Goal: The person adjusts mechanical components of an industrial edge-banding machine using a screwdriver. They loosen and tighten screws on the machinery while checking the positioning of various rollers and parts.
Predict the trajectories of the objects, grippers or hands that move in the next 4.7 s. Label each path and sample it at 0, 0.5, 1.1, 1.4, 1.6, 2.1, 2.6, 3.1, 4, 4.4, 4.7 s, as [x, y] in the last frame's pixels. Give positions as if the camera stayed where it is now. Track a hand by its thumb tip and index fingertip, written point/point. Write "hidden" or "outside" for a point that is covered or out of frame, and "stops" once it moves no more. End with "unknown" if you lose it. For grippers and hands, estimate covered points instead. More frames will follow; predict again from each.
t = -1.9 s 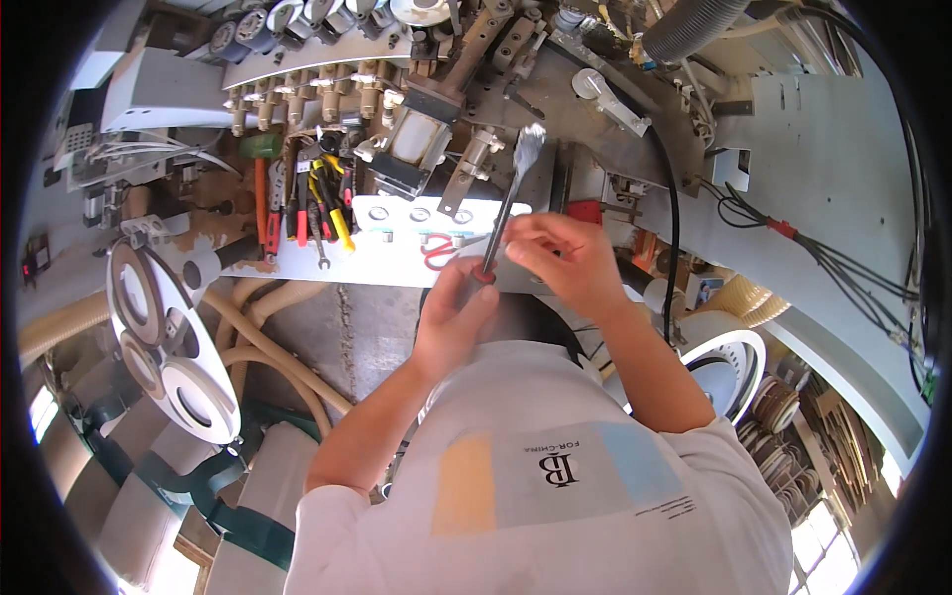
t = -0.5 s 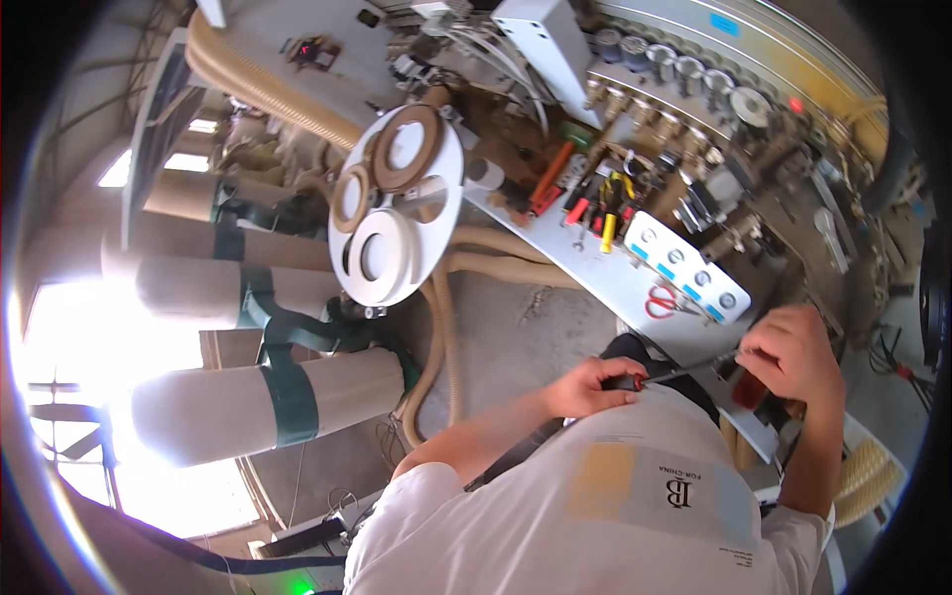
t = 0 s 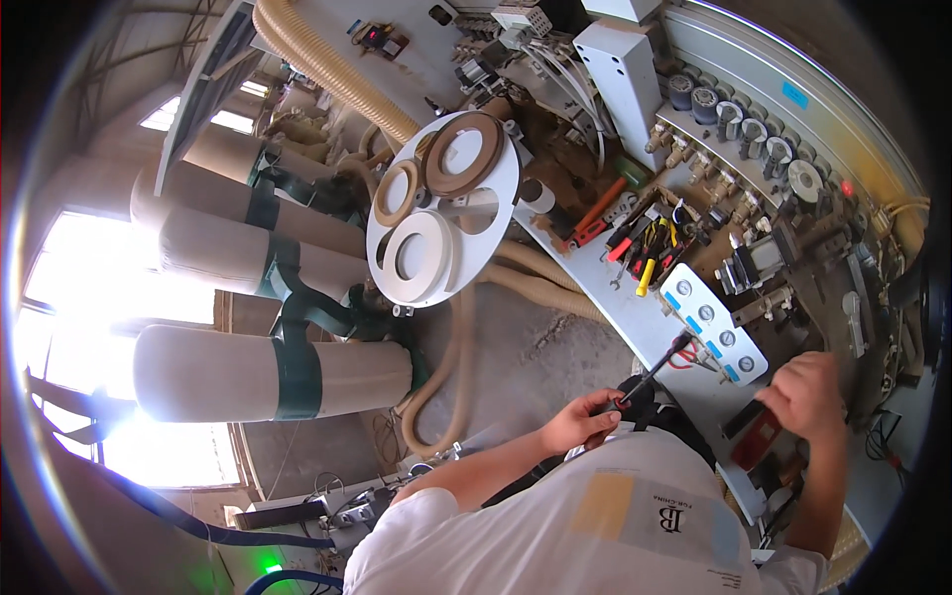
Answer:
flat-bladed scraper with black and red handle: [637, 388] [605, 357] [778, 343] [780, 357] [773, 395] [723, 453] [684, 456] [672, 482] [686, 468] [709, 450] [716, 455]
long screwdriver with red and black handle: [686, 245] [686, 245] [686, 245] [686, 245] [686, 245] [689, 253] [668, 229] [835, 323] [847, 299] [851, 277] [850, 275]
left hand: [621, 419]/[630, 408] [594, 382]/[602, 375] [753, 369]/[763, 345] [753, 384]/[769, 342] [687, 321]/[689, 314] [674, 259]/[672, 257] [669, 255]/[674, 252] [830, 340]/[831, 314] [846, 309]/[848, 289] [847, 295]/[848, 278] [846, 292]/[847, 278]
right hand: [761, 392]/[786, 391] [833, 191]/[829, 199] [780, 356]/[769, 361] [782, 364]/[776, 361] [765, 395]/[762, 391] [711, 455]/[713, 456] [672, 460]/[671, 463] [660, 483]/[661, 483] [667, 476]/[669, 475] [694, 458]/[690, 458] [704, 460]/[701, 461]

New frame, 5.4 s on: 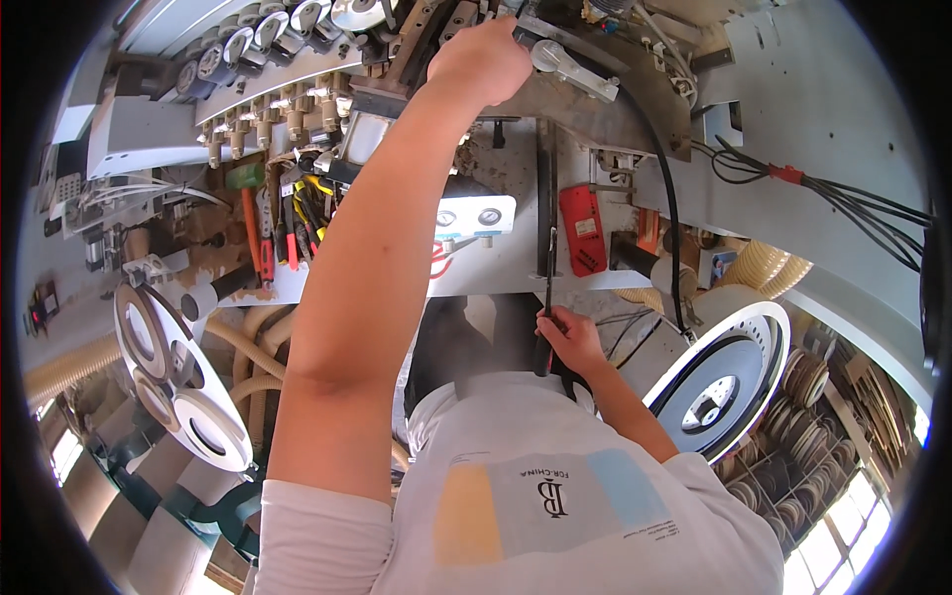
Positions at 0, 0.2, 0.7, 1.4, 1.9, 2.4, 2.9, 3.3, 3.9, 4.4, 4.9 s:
flat-bladed scraper with black and red handle: [547, 302] [548, 303] [561, 307] [567, 300] [568, 292] [569, 298] [575, 305] [568, 302] [570, 269] stops
long screwdriver with red and black handle: [515, 21] [521, 25] [516, 26] [513, 26] [476, 114] [505, 66] [524, 46] [520, 36] [533, 39] [525, 32] [524, 30]
left hand: [509, 55]/[510, 39] [513, 61]/[514, 42] [516, 51]/[511, 32] [514, 48]/[507, 31] [473, 146]/[470, 112] [508, 99]/[499, 71] [525, 56]/[517, 36] [528, 42]/[521, 29] [546, 63]/[526, 42] [534, 61]/[519, 39] [530, 58]/[519, 38]
right hand: [543, 321]/[542, 318] [543, 322]/[543, 321] [555, 325]/[554, 325] [562, 315]/[561, 314] [562, 304]/[560, 302] [563, 310]/[560, 310] [569, 320]/[568, 320] [562, 318]/[563, 318] [566, 284]/[565, 284] [568, 278]/[568, 279] [566, 277]/[565, 278]

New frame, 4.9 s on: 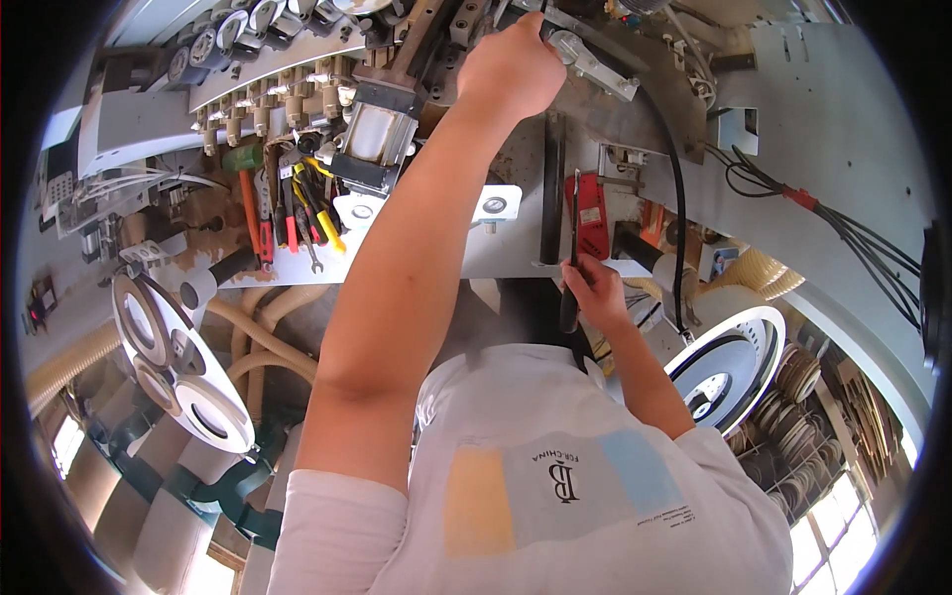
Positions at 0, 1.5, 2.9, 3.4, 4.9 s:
flat-bladed scraper with black and red handle: [573, 256] [586, 267] [559, 277] [560, 275] [480, 305]
long screwdriver with red and black handle: [540, 18] [500, 153] [412, 370] [397, 352] [381, 391]
left hand: [545, 50]/[533, 25] [487, 205]/[491, 159] [402, 393]/[423, 372] [383, 389]/[402, 366] [381, 398]/[388, 377]
right hand: [568, 270]/[567, 271] [581, 277]/[577, 278] [467, 305]/[481, 266] [489, 287]/[490, 275] [435, 352]/[436, 331]

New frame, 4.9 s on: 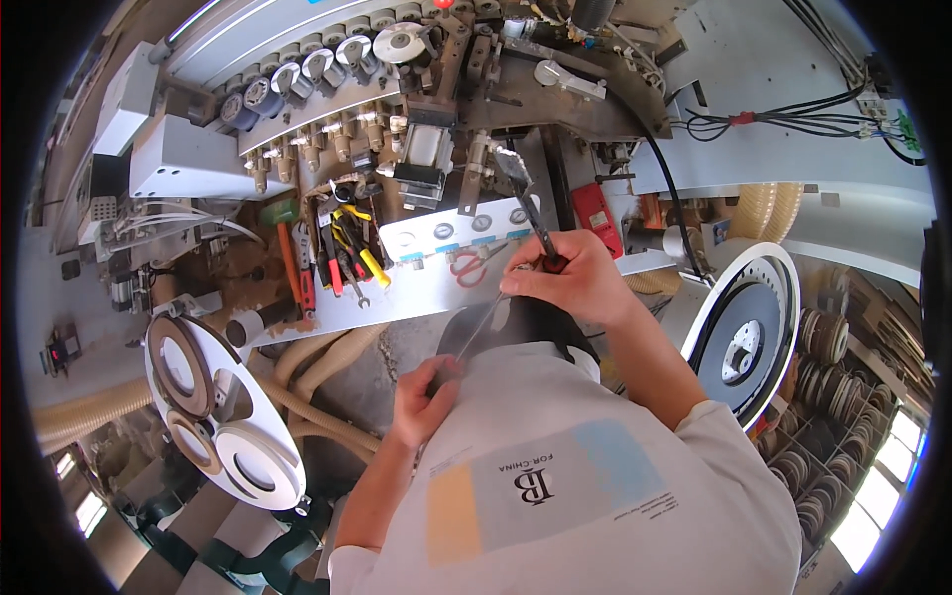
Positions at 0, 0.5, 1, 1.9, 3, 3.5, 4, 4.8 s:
flat-bladed scraper with black and red handle: [541, 234] [615, 237] hidden hidden hidden [633, 246] [622, 308] [614, 310]
long screwdriver with red and black handle: [458, 358] [401, 353] [397, 354] [409, 352] [462, 294] [514, 118] [528, 67] [531, 61]
left hand: [453, 385]/[456, 364] [412, 371]/[423, 360] [409, 371]/[419, 362] [422, 367]/[432, 360] [473, 315]/[479, 310] [520, 151]/[505, 121] [535, 90]/[521, 70] [541, 77]/[526, 62]
right hand: [512, 281]/[509, 269] [581, 255]/[580, 254] [506, 294]/[507, 290] outside unknown

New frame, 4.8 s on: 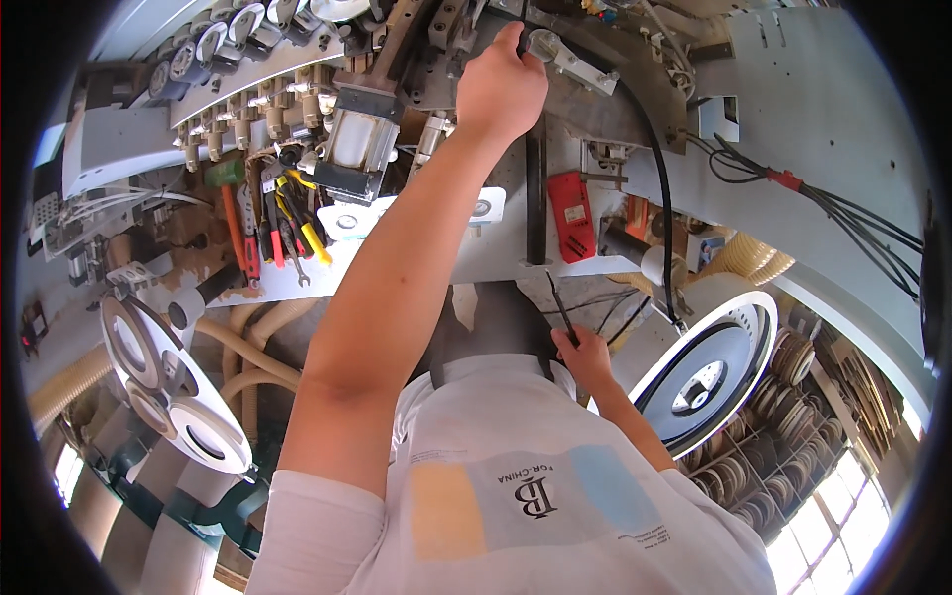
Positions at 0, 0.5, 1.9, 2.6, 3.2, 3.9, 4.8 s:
flat-bladed scraper with black and red handle: [570, 327] [569, 320] [544, 278] [491, 264] [463, 262] [481, 355] [446, 58]
long screwdriver with red and black handle: [522, 30] [514, 26] [292, 257] [288, 214] stops
left hand: [532, 54]/[517, 28] [517, 55]/[505, 28] [305, 268]/[303, 264] [433, 310]/[431, 274] [429, 309]/[441, 269] [427, 395]/[444, 357] [413, 136]/[424, 83]
right hand: [556, 331]/[562, 339] [556, 327]/[561, 334] [538, 297]/[540, 302] [479, 277]/[480, 278] [554, 193]/[547, 197] [613, 282]/[637, 291] [528, 197]/[531, 185]

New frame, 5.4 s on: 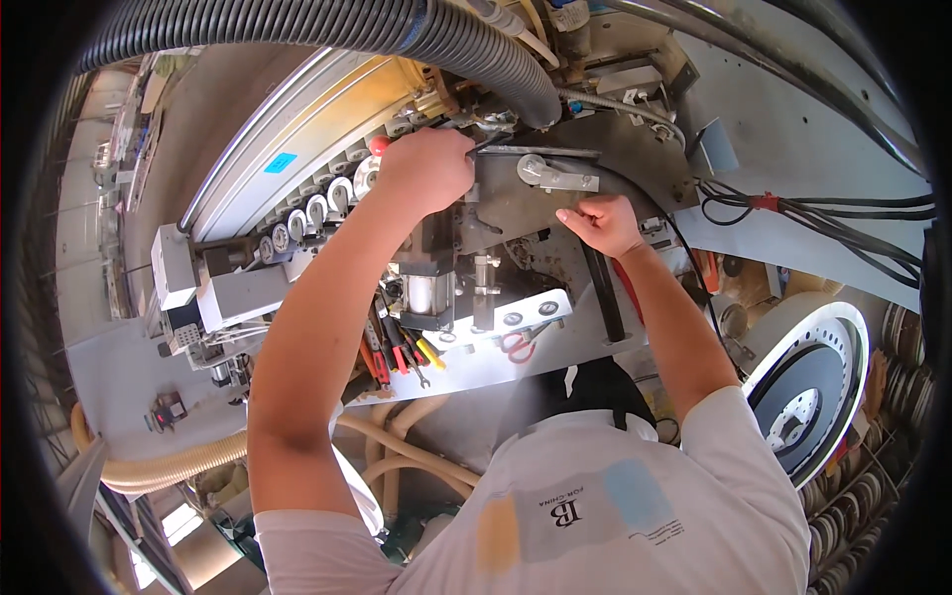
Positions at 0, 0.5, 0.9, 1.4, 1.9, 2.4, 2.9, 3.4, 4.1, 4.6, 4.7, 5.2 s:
flat-bladed scraper with black and red handle: [466, 153] [469, 153] [468, 153] [477, 155] [472, 158] [464, 153] [467, 154] [468, 155] [523, 147] [491, 290] [491, 325] [498, 403]
left hand: [461, 159]/[461, 159] [466, 158]/[466, 151] [464, 163]/[466, 154] [482, 170]/[476, 171] [473, 165]/[477, 156] [460, 156]/[461, 153] [465, 162]/[466, 153] [462, 165]/[467, 153] [524, 157]/[532, 138] [471, 336]/[462, 301] [472, 368]/[462, 337] [481, 431]/[481, 410]
right hand: [563, 215]/[594, 224] [563, 213]/[594, 224] [564, 213]/[595, 223] [561, 216]/[586, 226] [560, 208]/[587, 218] [561, 211]/[586, 219] [562, 214]/[585, 221] [561, 213]/[584, 221] [557, 212]/[579, 220] [573, 204]/[568, 216] [583, 210]/[562, 226] [561, 331]/[563, 334]

